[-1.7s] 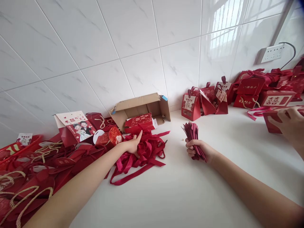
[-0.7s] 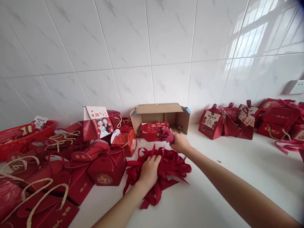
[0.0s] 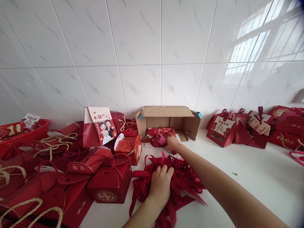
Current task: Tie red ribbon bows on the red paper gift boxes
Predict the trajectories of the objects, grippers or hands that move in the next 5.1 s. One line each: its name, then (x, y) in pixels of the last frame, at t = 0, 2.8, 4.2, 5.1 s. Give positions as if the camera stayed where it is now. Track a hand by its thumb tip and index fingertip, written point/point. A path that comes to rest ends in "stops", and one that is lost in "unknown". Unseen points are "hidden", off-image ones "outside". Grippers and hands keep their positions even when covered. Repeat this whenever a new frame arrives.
pile of red satin ribbons: (169, 184) (165, 132) (167, 133) (162, 133)
bundle of dark red cords: (161, 139) (207, 152) (227, 150) (223, 148)
left hand: (166, 176)/(172, 172) (165, 137)/(166, 135) (172, 137)/(169, 131) (167, 133)/(163, 127)
right hand: (163, 144)/(163, 139) (200, 147)/(195, 147) (221, 149)/(223, 151) (219, 147)/(219, 150)

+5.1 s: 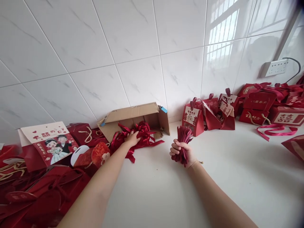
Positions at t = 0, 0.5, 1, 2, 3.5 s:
pile of red satin ribbons: (135, 137) (133, 157) (132, 166) (132, 169) hidden
bundle of dark red cords: (182, 144) (197, 142) (206, 152) hidden hidden
left hand: (141, 136)/(137, 130) (136, 158)/(141, 143) (140, 165)/(144, 153) (139, 166)/(145, 155) unknown
right hand: (176, 145)/(180, 146) (190, 137)/(194, 140) outside unknown

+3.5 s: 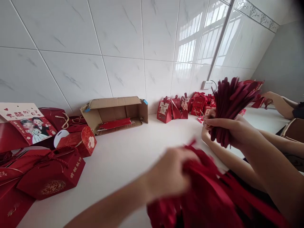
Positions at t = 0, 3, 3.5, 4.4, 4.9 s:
pile of red satin ribbons: (204, 193) (108, 207) (122, 191) (141, 170) (143, 164)
bundle of dark red cords: (229, 111) (259, 182) (211, 155) (152, 122) (142, 119)
left hand: (194, 173)/(209, 170) (122, 176)/(124, 164) outside (134, 167)/(136, 165) (136, 169)/(138, 165)
right hand: (205, 122)/(210, 120) (200, 126)/(198, 128) (201, 128)/(198, 127) (149, 127)/(150, 126) (145, 125)/(145, 122)

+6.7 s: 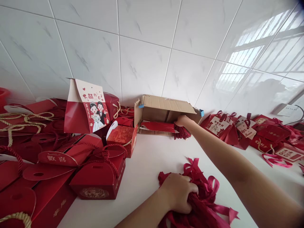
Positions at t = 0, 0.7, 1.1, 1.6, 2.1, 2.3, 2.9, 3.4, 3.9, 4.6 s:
pile of red satin ribbons: (197, 199) (193, 196) (191, 196) (195, 197) (197, 208) (197, 209) (195, 206) (195, 207) (193, 205) (192, 204)
flat red printed paper box blank: (159, 127) (156, 129) (156, 129) (161, 126) (162, 149) (158, 151) (153, 146) (154, 142) (153, 138) (153, 137)
right hand: (173, 123)/(176, 123) (150, 140)/(151, 130) (149, 139)/(150, 130) (162, 129)/(154, 121) (174, 159)/(156, 145) (169, 165)/(152, 150) (162, 158)/(149, 147) (160, 150)/(150, 140) (157, 141)/(153, 133) (160, 138)/(161, 136)

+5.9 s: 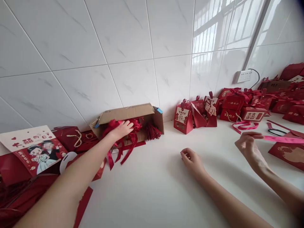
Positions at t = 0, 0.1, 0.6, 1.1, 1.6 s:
single red satin ribbon: hidden hidden hidden (136, 154) (142, 221)
left hand: (131, 132)/(133, 134) (132, 134)/(133, 133) (127, 131)/(124, 132) (134, 167)/(135, 167) outside
right hand: (182, 154)/(182, 156) (182, 154)/(182, 157) (183, 155)/(181, 158) (183, 156)/(181, 160) outside

